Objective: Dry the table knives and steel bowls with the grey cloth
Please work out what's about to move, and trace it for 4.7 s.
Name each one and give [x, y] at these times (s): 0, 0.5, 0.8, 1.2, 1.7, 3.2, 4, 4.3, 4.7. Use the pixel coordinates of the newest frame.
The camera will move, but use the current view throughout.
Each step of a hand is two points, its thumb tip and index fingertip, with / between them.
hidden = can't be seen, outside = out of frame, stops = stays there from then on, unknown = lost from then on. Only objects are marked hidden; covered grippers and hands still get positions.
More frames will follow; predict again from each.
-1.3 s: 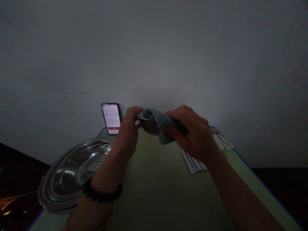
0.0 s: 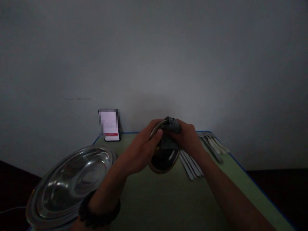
small steel bowl: [164, 149] [140, 124] [143, 124] [211, 158] [253, 187] [256, 189] stops
grey cloth: [170, 133] [159, 144] [146, 173] stops
small steel bowl: [73, 182] [73, 182] [73, 182] [73, 182] [73, 182] [90, 174] [80, 172] [83, 174] [87, 172]
left hand: [163, 130]/[169, 122] [133, 113]/[134, 104] [134, 112]/[134, 104] [191, 150]/[193, 150] [197, 164]/[199, 165] [102, 151]/[105, 147] [95, 140]/[98, 138] [94, 141]/[95, 140] [93, 136]/[96, 132]
right hand: [165, 130]/[168, 128] [154, 137]/[152, 143] [157, 148]/[153, 131] [217, 150]/[206, 143] [250, 172]/[245, 171] [159, 171]/[157, 170] [150, 191]/[152, 167] [152, 193]/[152, 168] [154, 193]/[153, 170]

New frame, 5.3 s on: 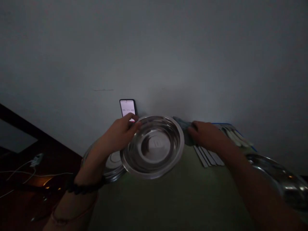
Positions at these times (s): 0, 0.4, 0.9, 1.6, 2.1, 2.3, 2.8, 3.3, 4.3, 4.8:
grey cloth: [185, 130] [190, 111] [173, 117] [173, 144] [175, 148] [175, 148] [176, 130] [178, 133] [178, 139] [178, 139]
small steel bowl: [153, 146] [189, 149] [177, 148] [180, 160] [182, 166] [181, 166] [172, 147] [169, 143] [168, 139] [169, 134]
left hand: [141, 123]/[139, 124] [169, 138]/[169, 131] [164, 150]/[160, 149] [164, 153]/[161, 152] [164, 157]/[162, 156] [164, 156]/[161, 156] [166, 150]/[161, 139] [163, 147]/[157, 135] [168, 156]/[153, 134] [164, 149]/[153, 133]
right hand: [187, 129]/[190, 134] [193, 118]/[196, 119] [180, 126]/[182, 122] [175, 137]/[169, 131] [172, 151]/[168, 144] [172, 153]/[172, 145] [176, 130]/[175, 128] [171, 130]/[174, 129] [175, 133]/[176, 132] [176, 131]/[177, 130]

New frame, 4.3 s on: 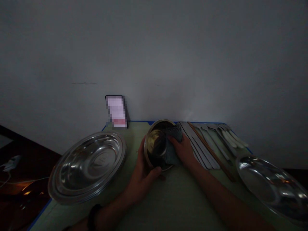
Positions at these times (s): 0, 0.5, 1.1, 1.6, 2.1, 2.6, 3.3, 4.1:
small steel bowl: [162, 145] [163, 140] [161, 136] [161, 137] [161, 138] [162, 137] [163, 137] [164, 137]
left hand: [161, 166]/[144, 138] [157, 157]/[144, 137] [155, 154]/[137, 134] [155, 155]/[142, 135] [156, 155]/[144, 135] [157, 155]/[144, 136] [157, 156]/[145, 137] [159, 159]/[148, 138]

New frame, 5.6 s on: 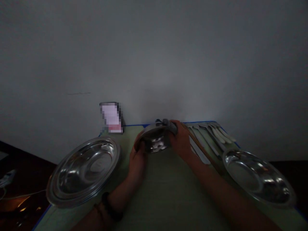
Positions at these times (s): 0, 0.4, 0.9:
grey cloth: [168, 128] [171, 129] [165, 105]
small steel bowl: [155, 139] [155, 138] [162, 124]
right hand: [168, 131]/[166, 124] [168, 129]/[169, 124] [175, 107]/[165, 104]

